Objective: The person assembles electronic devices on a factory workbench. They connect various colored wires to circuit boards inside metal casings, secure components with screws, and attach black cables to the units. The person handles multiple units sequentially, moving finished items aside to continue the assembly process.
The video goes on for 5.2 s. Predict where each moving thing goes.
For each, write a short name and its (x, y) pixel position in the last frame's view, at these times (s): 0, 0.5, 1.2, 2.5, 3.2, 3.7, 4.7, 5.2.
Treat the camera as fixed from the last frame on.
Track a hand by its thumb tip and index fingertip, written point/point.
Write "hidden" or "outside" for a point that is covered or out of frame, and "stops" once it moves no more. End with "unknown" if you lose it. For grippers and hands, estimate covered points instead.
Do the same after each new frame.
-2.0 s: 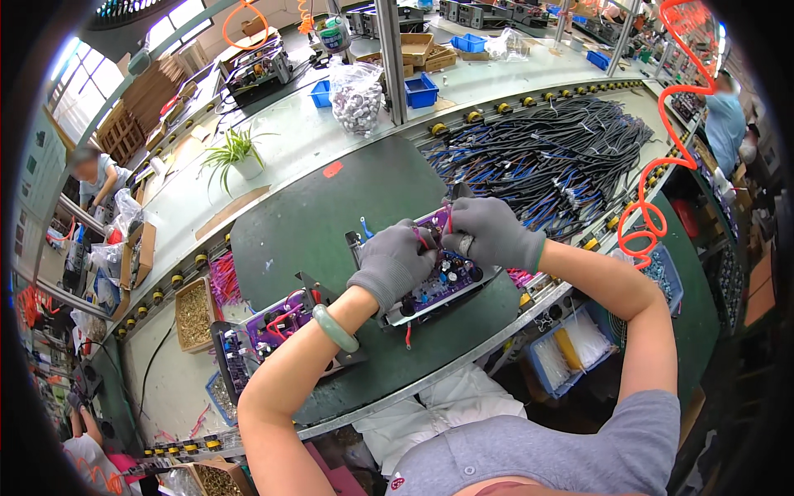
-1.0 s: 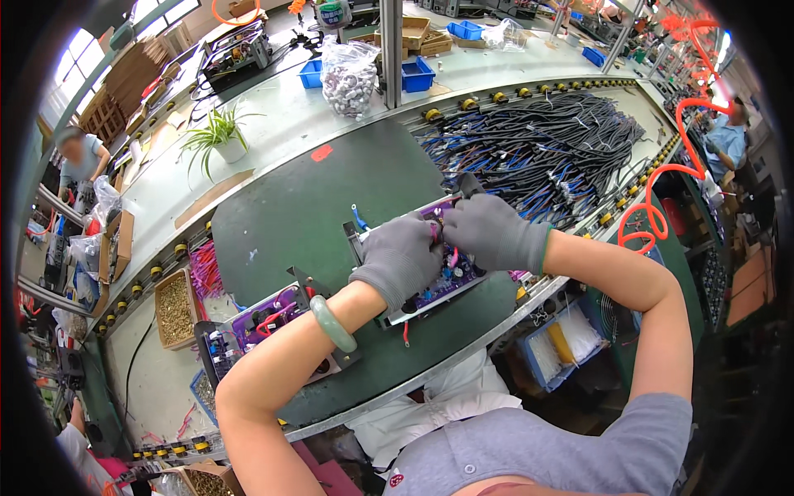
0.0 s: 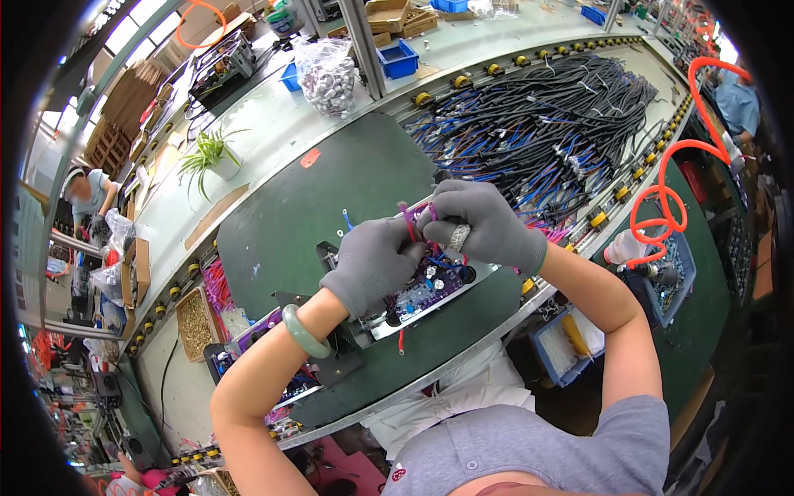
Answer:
left hand: (420, 248)/(417, 237) (418, 248)/(419, 232) (463, 223)/(457, 220) (440, 216)/(433, 213) (440, 218)/(432, 211) (446, 216)/(440, 210) stops
right hand: (428, 233)/(439, 224) (428, 230)/(433, 219) (462, 210)/(461, 205) (462, 196)/(455, 188) (464, 196)/(452, 186) (466, 190)/(453, 176) stops

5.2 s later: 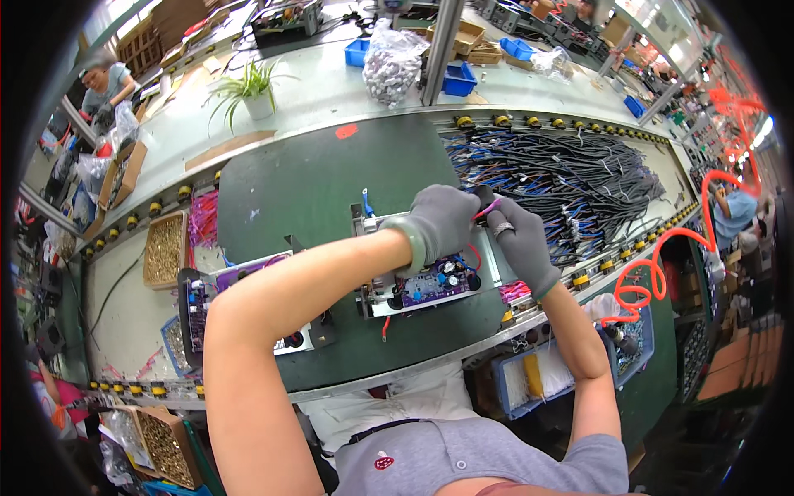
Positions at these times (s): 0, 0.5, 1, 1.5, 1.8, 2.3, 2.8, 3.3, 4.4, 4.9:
metal casing with purple circuit board: (423, 260) (426, 266) (435, 260) (439, 258) (440, 256) (445, 255) (430, 254) (427, 247) (412, 220) (412, 220)
metal casing with purple circuit board: (254, 306) (254, 306) (254, 306) (254, 306) (254, 306) (254, 306) (254, 306) (260, 295) (232, 320) (262, 300)
black cable with blue and brown leads: hidden hidden hidden hidden hidden hidden hidden hidden (528, 228) (490, 286)
left hand: (463, 225)/(461, 219) (459, 225)/(455, 223) (467, 224)/(461, 219) (450, 224)/(447, 221) (447, 221)/(442, 218) (451, 220)/(448, 218) (464, 231)/(455, 219) (174, 296)/(179, 288) (250, 339)/(222, 322) (259, 361)/(244, 346)
right hand: (492, 213)/(485, 196) (488, 213)/(482, 202) (476, 224)/(482, 211) (480, 218)/(479, 204) (476, 221)/(480, 205) (476, 222)/(482, 206) (481, 214)/(487, 199) (406, 306)/(412, 301) (523, 212)/(522, 211) (449, 284)/(435, 258)

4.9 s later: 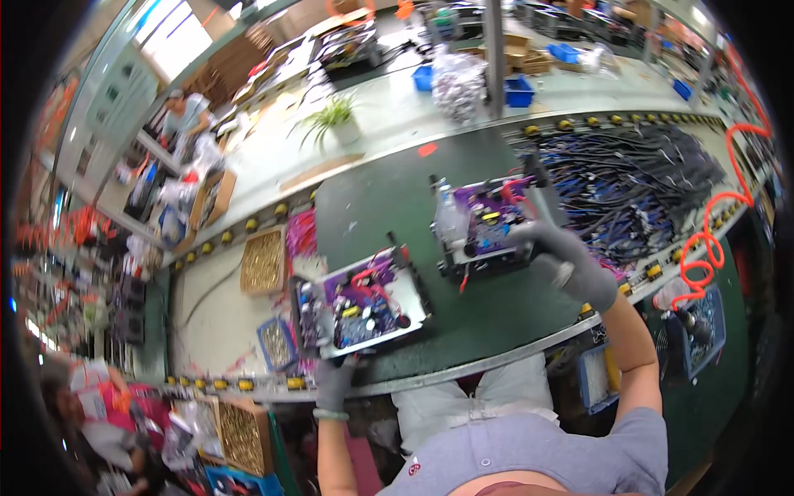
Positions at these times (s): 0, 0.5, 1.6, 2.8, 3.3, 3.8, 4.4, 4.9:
black cable with blue and brown leads: (564, 263) (540, 262) (541, 260) (551, 272) (547, 277) (542, 277) (544, 276) (540, 282)
left hand: (354, 357)/(340, 345) (337, 355)/(322, 336) (359, 272)/(366, 267) (392, 278)/(382, 272) (386, 277)/(380, 278) (385, 282)/(378, 281) (397, 272)/(397, 264) (379, 276)/(375, 276)
right hand: (530, 264)/(517, 242) (448, 293)/(430, 280) (405, 274)/(383, 242) (409, 277)/(415, 237) (409, 278)/(412, 237) (413, 279)/(410, 243) (407, 266)/(395, 242) (401, 289)/(412, 240)

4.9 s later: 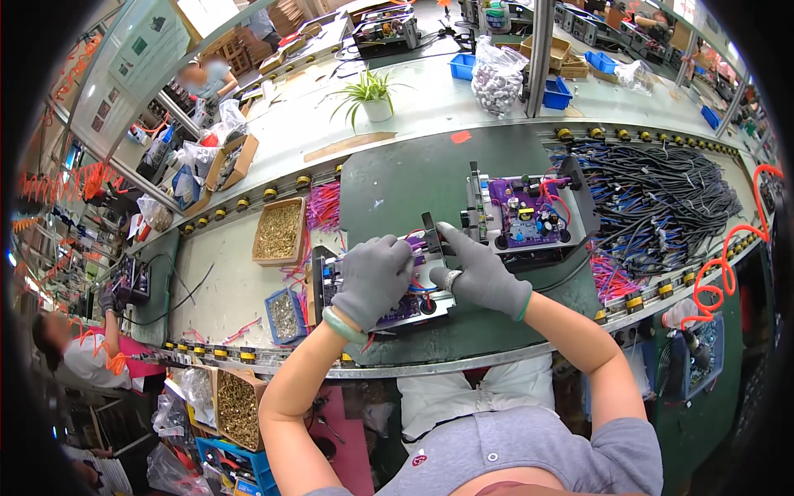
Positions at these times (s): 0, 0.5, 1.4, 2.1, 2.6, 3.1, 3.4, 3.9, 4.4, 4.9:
metal casing with purple circuit board: (385, 283) (383, 284) (389, 286) (405, 287) stops
black cable with blue and brown leads: (558, 283) (552, 283) (547, 279) (556, 290) (554, 284) (548, 285) (539, 289) (557, 281) (567, 283) (569, 281)
left hand: (408, 256)/(404, 257) (411, 254)/(403, 257) (387, 266)/(393, 252) (477, 238)/(485, 220) (569, 207)/(578, 188) (576, 214)/(576, 211) (560, 231)/(556, 224) (521, 191)/(515, 182) (574, 182)/(564, 183) (588, 182)/(586, 189)
right hand: (430, 272)/(445, 224) (430, 270)/(441, 223) (607, 271)/(600, 257) (623, 222)/(628, 209) (588, 218)/(585, 204) (572, 225)/(582, 210) (574, 236)/(582, 219) (600, 223)/(601, 192) (592, 188)/(588, 149) (597, 182)/(592, 173)

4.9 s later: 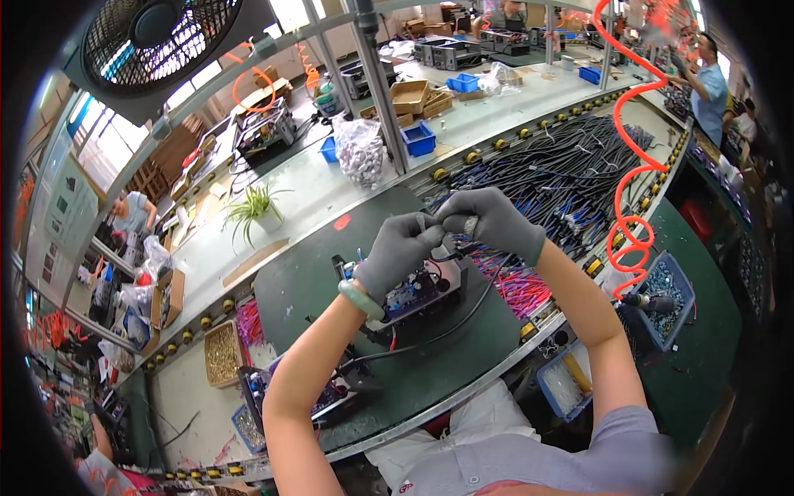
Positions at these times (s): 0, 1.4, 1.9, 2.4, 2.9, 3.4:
left hand: (440, 229)/(444, 233) (422, 232)/(414, 243) (436, 224)/(430, 229) (415, 244)/(409, 245) (422, 251)/(422, 244) (374, 250)/(374, 244)
right hand: (446, 226)/(440, 219) (438, 231)/(434, 218) (446, 227)/(444, 223) (440, 241)/(431, 219) (440, 241)/(432, 221) (443, 231)/(434, 214)

